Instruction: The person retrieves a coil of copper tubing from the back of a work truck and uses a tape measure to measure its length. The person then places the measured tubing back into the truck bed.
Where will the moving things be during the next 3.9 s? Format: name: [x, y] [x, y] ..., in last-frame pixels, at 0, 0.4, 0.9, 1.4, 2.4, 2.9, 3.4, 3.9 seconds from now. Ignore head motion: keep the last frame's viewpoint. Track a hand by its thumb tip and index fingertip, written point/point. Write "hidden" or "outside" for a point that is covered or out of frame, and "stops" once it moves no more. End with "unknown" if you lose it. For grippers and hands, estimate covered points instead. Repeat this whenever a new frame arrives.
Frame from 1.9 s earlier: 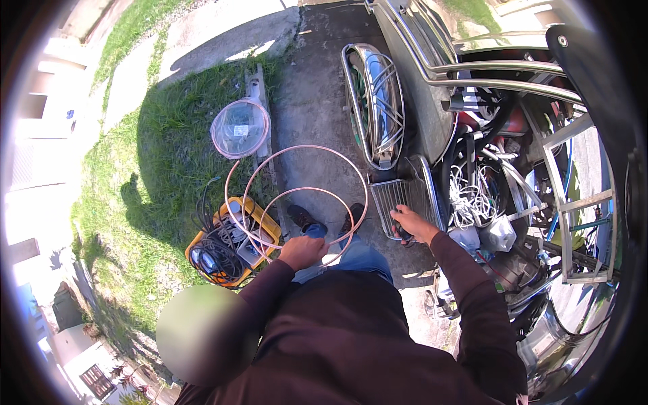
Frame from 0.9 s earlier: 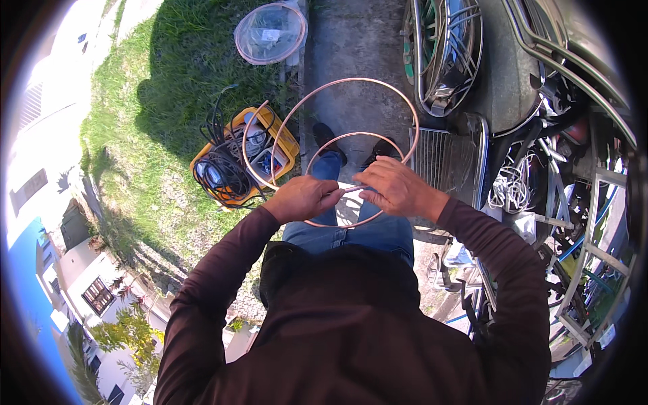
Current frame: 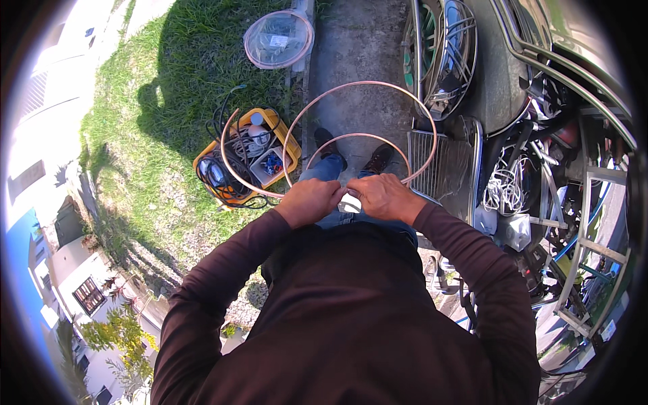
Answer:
copper tubing coil: [332, 147] [331, 145] [333, 143] [330, 138] [335, 137] [337, 138] [355, 128] [353, 126]
left hand: [344, 194]/[333, 195] [338, 203]/[328, 199] [322, 204]/[312, 202] [316, 204]/[307, 200] [338, 206]/[335, 199] [322, 210]/[313, 207] [308, 186]/[298, 180] [287, 162]/[291, 157]
right hand: [354, 192]/[356, 191] [351, 200]/[349, 192] [362, 200]/[364, 194] [368, 201]/[367, 192] [357, 203]/[357, 195] [366, 208]/[369, 202] [328, 196]/[337, 189] [312, 180]/[317, 175]

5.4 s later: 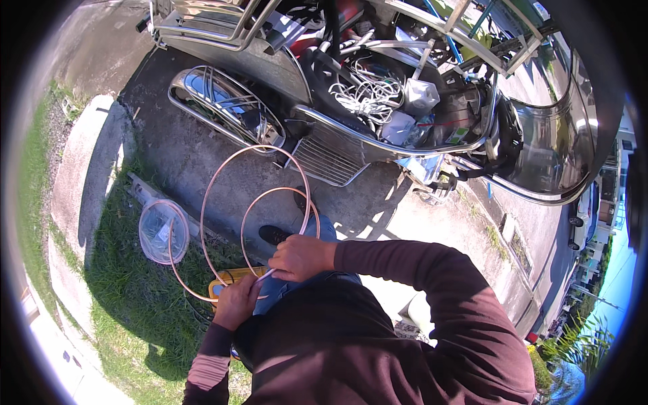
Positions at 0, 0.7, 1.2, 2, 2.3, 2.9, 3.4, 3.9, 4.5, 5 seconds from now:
copper tubing coil: [245, 221] [240, 220] [253, 206] [255, 218] [253, 219] [254, 216] [256, 217] [248, 220] [251, 220] [243, 223]
white cable bundle: [364, 96] [364, 96] [364, 96] [353, 113] [351, 116] [357, 110] [359, 112] [354, 114] [352, 116] [348, 122]
left hand: [260, 285]/[255, 282] [226, 253]/[227, 256] [243, 232]/[245, 241] [243, 227]/[247, 238] [242, 230]/[246, 239] [245, 231]/[249, 239] [251, 230]/[255, 239] [226, 226]/[227, 237] [234, 232]/[238, 239] [227, 237]/[233, 245]
right hand: [281, 277]/[284, 267] [371, 155]/[374, 147] [377, 104]/[377, 101] [366, 101]/[371, 92] [363, 107]/[370, 100] [371, 101]/[375, 95] [372, 98]/[373, 93] [358, 94]/[365, 80] [362, 98]/[367, 92] [348, 114]/[353, 113]

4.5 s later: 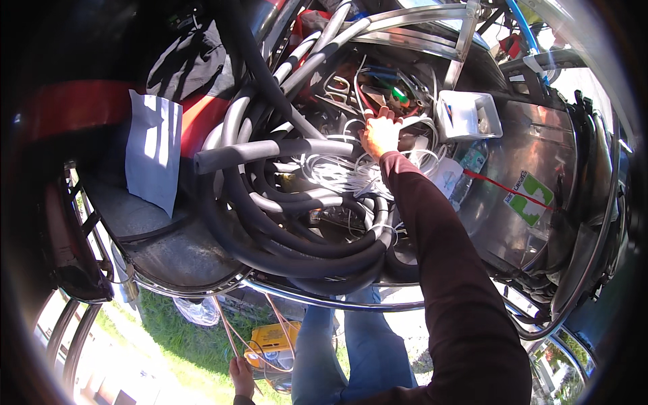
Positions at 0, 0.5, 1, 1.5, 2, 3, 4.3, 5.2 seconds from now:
copper tubing coil: [253, 336] [251, 325] [248, 322] [266, 321] [283, 312] [275, 315] stops
white cable bundle: [352, 167] [349, 180] [345, 181] [361, 182] stops
dark tool bag: [377, 96] [371, 114] [369, 114] [366, 106] [369, 105] [359, 104] [364, 107] [357, 103]
pliers with light blue handles: hidden hidden hidden [370, 89] [370, 89] [370, 93] [349, 155] [349, 155]
left hand: [239, 358]/[245, 363] [240, 344]/[246, 350] [241, 344]/[247, 346] [291, 342]/[298, 342] [302, 328]/[303, 328] [295, 325]/[296, 327] stops
right hand: [364, 131]/[372, 117] [343, 175]/[352, 168] [360, 150]/[362, 140] [411, 78]/[410, 62] [410, 76]/[413, 70] [367, 83]/[378, 83] [399, 84]/[390, 69] [371, 97]/[384, 97]

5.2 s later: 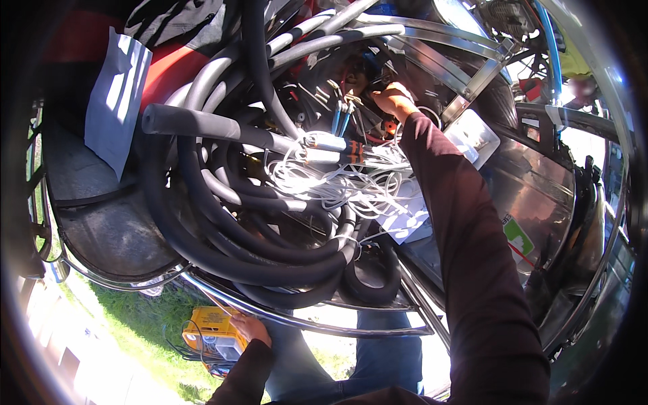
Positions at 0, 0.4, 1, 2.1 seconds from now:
right hand: [370, 94]/[383, 97] [362, 91]/[377, 97] [362, 107]/[383, 108] [388, 106]/[401, 105]

